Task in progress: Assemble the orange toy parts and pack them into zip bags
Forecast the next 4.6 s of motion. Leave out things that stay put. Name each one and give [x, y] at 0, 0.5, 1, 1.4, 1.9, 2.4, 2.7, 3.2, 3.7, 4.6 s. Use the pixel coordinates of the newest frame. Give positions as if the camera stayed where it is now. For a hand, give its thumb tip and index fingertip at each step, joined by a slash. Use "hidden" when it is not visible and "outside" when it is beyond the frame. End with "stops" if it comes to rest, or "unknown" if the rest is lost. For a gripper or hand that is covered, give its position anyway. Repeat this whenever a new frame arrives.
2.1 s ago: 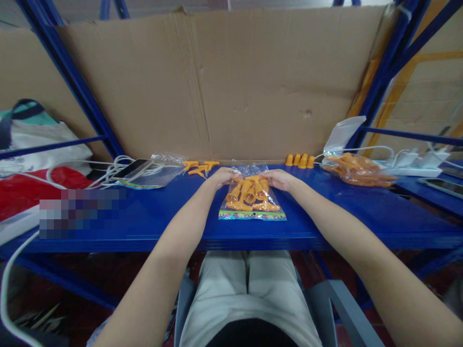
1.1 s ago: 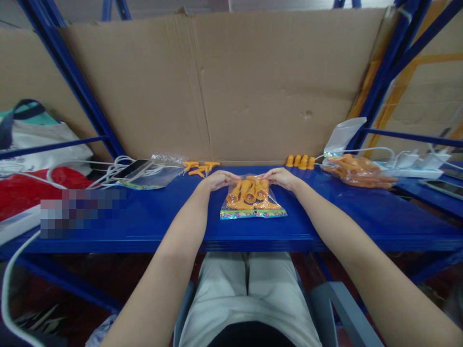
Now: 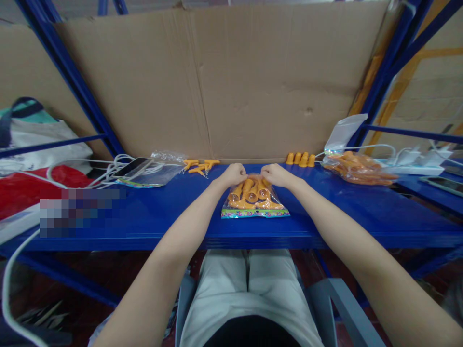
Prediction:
left hand: [246, 177]/[243, 180] [247, 180]/[254, 175] [243, 182]/[253, 181] [247, 180]/[251, 179] [249, 179]/[249, 178] [249, 180]/[253, 180] [250, 180]/[254, 180] [253, 180]/[255, 181] [251, 179]/[254, 182] [254, 181]/[254, 185]
right hand: [264, 172]/[260, 180] [254, 177]/[251, 180] [254, 173]/[251, 178] [252, 177]/[252, 179] [249, 177]/[252, 181] [250, 177]/[251, 173] [253, 175]/[255, 176] [255, 179]/[254, 181] [255, 178]/[253, 180] [270, 162]/[268, 167]

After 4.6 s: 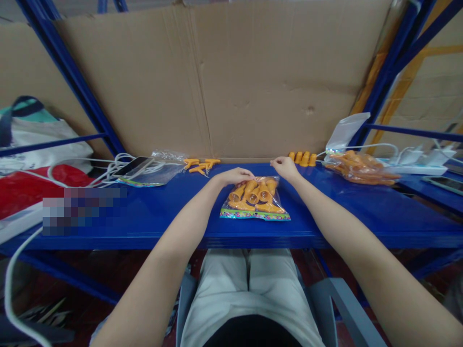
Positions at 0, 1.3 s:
right hand: [270, 161]/[269, 167] [255, 174]/[263, 181]

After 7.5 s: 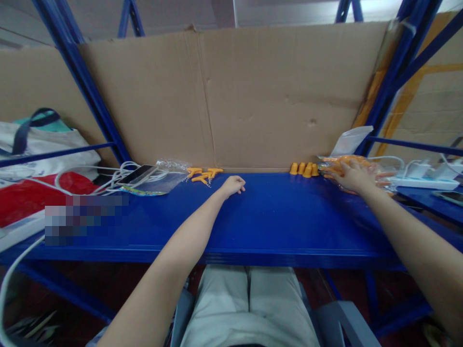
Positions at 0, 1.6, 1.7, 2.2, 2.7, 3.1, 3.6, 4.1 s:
orange T-handle corkscrew: [200, 178] [200, 178] [200, 178] [207, 182] [210, 186] [206, 185] [209, 183] [209, 183]
orange T-handle corkscrew: [216, 172] [216, 172] [216, 172] [224, 174] [233, 176] [233, 175] [235, 176] [246, 182]
orange T-handle corkscrew: [208, 174] [208, 174] [208, 174] [217, 179] [239, 182] [237, 182] [230, 181] hidden
orange plastic cap: [294, 169] [294, 169] [294, 169] [294, 169] [293, 173] [293, 176] [290, 177] [286, 177]
left hand: [243, 183]/[245, 185] [222, 186]/[217, 180] [224, 186]/[220, 181] [231, 185]/[232, 185] [235, 184]/[242, 181] [227, 183]/[225, 181] [231, 183]/[236, 180] [245, 183]/[247, 183]
right hand: [328, 171]/[336, 164] [302, 174]/[305, 164] [303, 174]/[308, 167] [294, 173]/[298, 168] [287, 180]/[293, 180] [287, 183]/[292, 182] [283, 182]/[287, 180] [281, 183]/[284, 180]

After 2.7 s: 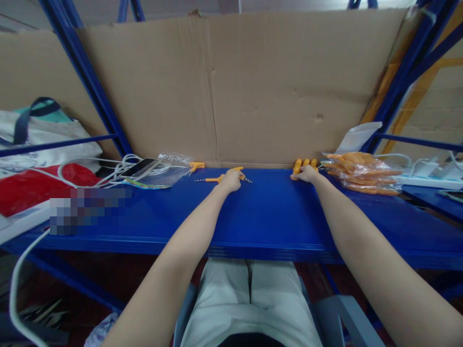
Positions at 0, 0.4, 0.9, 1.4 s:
orange T-handle corkscrew: [236, 171] [236, 170] [238, 171] [249, 177]
left hand: [238, 179]/[245, 176] [230, 178]/[228, 176] [234, 178]/[239, 175] [248, 178]/[250, 179]
right hand: [290, 176]/[296, 176] [290, 179]/[295, 178] [286, 178]/[290, 177] [285, 179]/[287, 176]

